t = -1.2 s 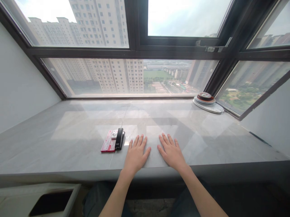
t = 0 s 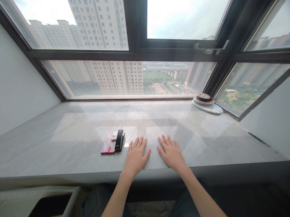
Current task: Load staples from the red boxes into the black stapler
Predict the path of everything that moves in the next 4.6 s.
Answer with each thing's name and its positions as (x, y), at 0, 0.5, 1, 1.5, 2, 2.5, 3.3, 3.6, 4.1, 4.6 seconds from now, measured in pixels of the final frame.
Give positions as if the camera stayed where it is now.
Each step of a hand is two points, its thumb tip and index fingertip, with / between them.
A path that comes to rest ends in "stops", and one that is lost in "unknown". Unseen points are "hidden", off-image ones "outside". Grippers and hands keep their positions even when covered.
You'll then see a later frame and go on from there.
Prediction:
black stapler: (120, 140) (120, 140) (120, 140) (127, 138) (146, 141) (156, 139) stops
right hand: (160, 148)/(159, 138) (160, 148)/(159, 138) (142, 144)/(144, 135) (124, 140)/(123, 132) (143, 140)/(143, 137) (174, 131)/(168, 131) (171, 134)/(172, 130) (171, 133)/(171, 131) (171, 134)/(171, 132) (175, 140)/(180, 135)

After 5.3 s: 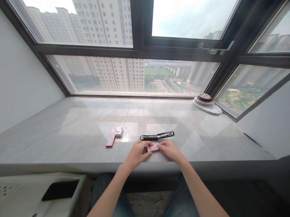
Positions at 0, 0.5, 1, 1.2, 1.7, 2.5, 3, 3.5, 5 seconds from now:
black stapler: (157, 137) (157, 137) (157, 137) (157, 137) (157, 137) (157, 137) (157, 138) (150, 138) (155, 140)
red staple box: (110, 142) (110, 142) (110, 142) (110, 142) (110, 142) (110, 142) (110, 142) (110, 142) (116, 145)
left hand: (151, 152)/(152, 145) (147, 151)/(149, 142) (148, 151)/(148, 141) (147, 144)/(148, 143) (145, 141)/(143, 136) (147, 143)/(145, 140) (147, 143)/(145, 139) (142, 141)/(142, 136) (117, 146)/(115, 140)
right hand: (158, 144)/(160, 149) (154, 146)/(153, 148) (162, 147)/(162, 147) (161, 150)/(161, 145) (153, 148)/(152, 147) (149, 143)/(150, 141) (164, 134)/(163, 132) (151, 139)/(150, 137) (155, 141)/(158, 136)

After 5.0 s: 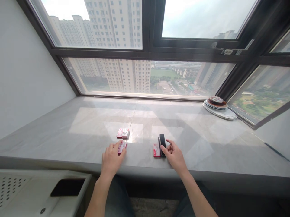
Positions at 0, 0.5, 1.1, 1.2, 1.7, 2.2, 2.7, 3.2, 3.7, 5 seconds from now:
black stapler: (162, 145) (162, 145) (162, 144) (163, 145) (163, 145) (164, 144) (164, 145) (164, 144) (182, 140) (203, 138)
red staple box: (122, 147) (149, 150) (199, 146) stops
red staple box: (120, 133) (120, 133) (120, 133) (121, 135) (127, 148) (158, 148) (158, 147) (158, 147) (177, 143) (199, 141)
small white box: (126, 133) (126, 133) (126, 133) (126, 133) (126, 133) (126, 133) (127, 134) (157, 137) (172, 134) (193, 132)
left hand: (123, 148)/(121, 142) (154, 157)/(148, 145) (153, 145)/(150, 134) (130, 132)/(133, 127) (127, 153)/(125, 143) (160, 156)/(159, 141) (125, 129)/(123, 128) (156, 135)/(157, 137) (174, 134)/(173, 134) (146, 147)/(147, 139)
right hand: (163, 146)/(166, 141) (162, 148)/(164, 143) (162, 148)/(164, 144) (162, 148)/(164, 144) (162, 147)/(163, 145) (164, 147)/(163, 145) (162, 157)/(168, 142) (161, 157)/(161, 147) (181, 152)/(180, 148) (165, 148)/(166, 138)

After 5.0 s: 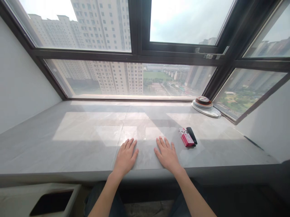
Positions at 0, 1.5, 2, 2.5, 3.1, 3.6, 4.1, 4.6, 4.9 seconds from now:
black stapler: (192, 136) (192, 136) (192, 136) (192, 136) (192, 136) (190, 131) (178, 136) (147, 139) (156, 141)
red staple box: (190, 146) (190, 146) (190, 146) (190, 146) (190, 146) (182, 146) (174, 146) (157, 146) (148, 146)
red staple box: (188, 143) (188, 143) (188, 143) (188, 143) (188, 143) (180, 144) (173, 144) hidden hidden
red staple box: (188, 139) (188, 139) (188, 139) (188, 139) (188, 139) (188, 139) (174, 140) (134, 143) (131, 143)
small white box: (183, 131) (183, 131) (183, 131) (183, 131) (183, 131) (183, 131) (170, 132) (131, 134) (129, 133)
left hand: (137, 149)/(139, 141) (139, 150)/(139, 140) (139, 150)/(139, 140) (139, 150)/(139, 140) (139, 150)/(139, 140) (139, 150)/(139, 140) (140, 150)/(139, 140) (138, 143)/(133, 137) (134, 144)/(131, 141)

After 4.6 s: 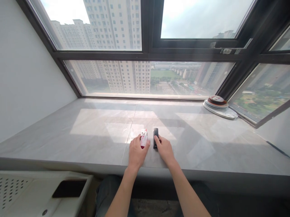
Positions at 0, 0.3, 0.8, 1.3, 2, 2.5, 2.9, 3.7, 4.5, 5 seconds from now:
black stapler: (156, 137) (165, 141) (166, 141) (165, 141) (160, 142) (156, 138) (165, 142) stops
red staple box: (167, 146) (157, 145) (141, 144) (144, 145) (155, 152) (154, 151) (154, 151) (159, 152) (152, 153) (156, 151)
red staple box: (144, 140) (141, 140) (124, 136) (127, 135) stops
left hand: (148, 141)/(142, 135) (143, 142)/(140, 139) (127, 137)/(123, 137) (146, 143)/(145, 139) (155, 155)/(156, 146) (154, 155)/(154, 145) (150, 155)/(152, 147) (151, 156)/(152, 149) (150, 156)/(152, 146) (149, 153)/(149, 147)
right hand: (156, 137)/(156, 142) (167, 140)/(165, 146) (167, 141)/(165, 146) (167, 141)/(165, 146) (163, 143)/(159, 138) (153, 137)/(155, 135) (182, 139)/(179, 140) (166, 148)/(167, 149) (149, 141)/(149, 142) (164, 149)/(165, 152)

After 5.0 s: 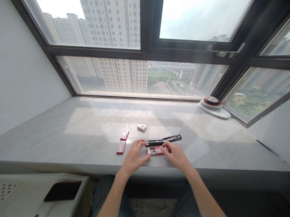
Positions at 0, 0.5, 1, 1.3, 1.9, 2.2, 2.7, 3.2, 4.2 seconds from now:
black stapler: (163, 141) (163, 141) (158, 139) (155, 140) (156, 139) (156, 138) (155, 129) (156, 135) (155, 143)
red staple box: (155, 151) (157, 150) (157, 149) (158, 150) (129, 145) (130, 143) hidden hidden hidden
red staple box: (125, 135) (125, 135) (125, 135) (125, 135) (125, 135) (127, 133) (138, 131) (139, 131) (139, 139)
small white box: (141, 127) (141, 127) (141, 127) (141, 127) (141, 127) (141, 127) (141, 127) (148, 132) (147, 135)
left hand: (149, 153)/(148, 146) (153, 149)/(153, 147) (158, 151)/(153, 146) (159, 152)/(153, 148) (129, 144)/(127, 145) (131, 142)/(129, 131) (146, 141)/(141, 130) (148, 140)/(141, 129) (149, 151)/(143, 139)
right hand: (163, 148)/(164, 151) (167, 148)/(170, 148) (160, 137)/(161, 134) (153, 141)/(155, 138) (156, 139)/(158, 137) (157, 138)/(157, 136) (152, 127)/(156, 132) (153, 133)/(154, 136) (153, 141)/(153, 143)

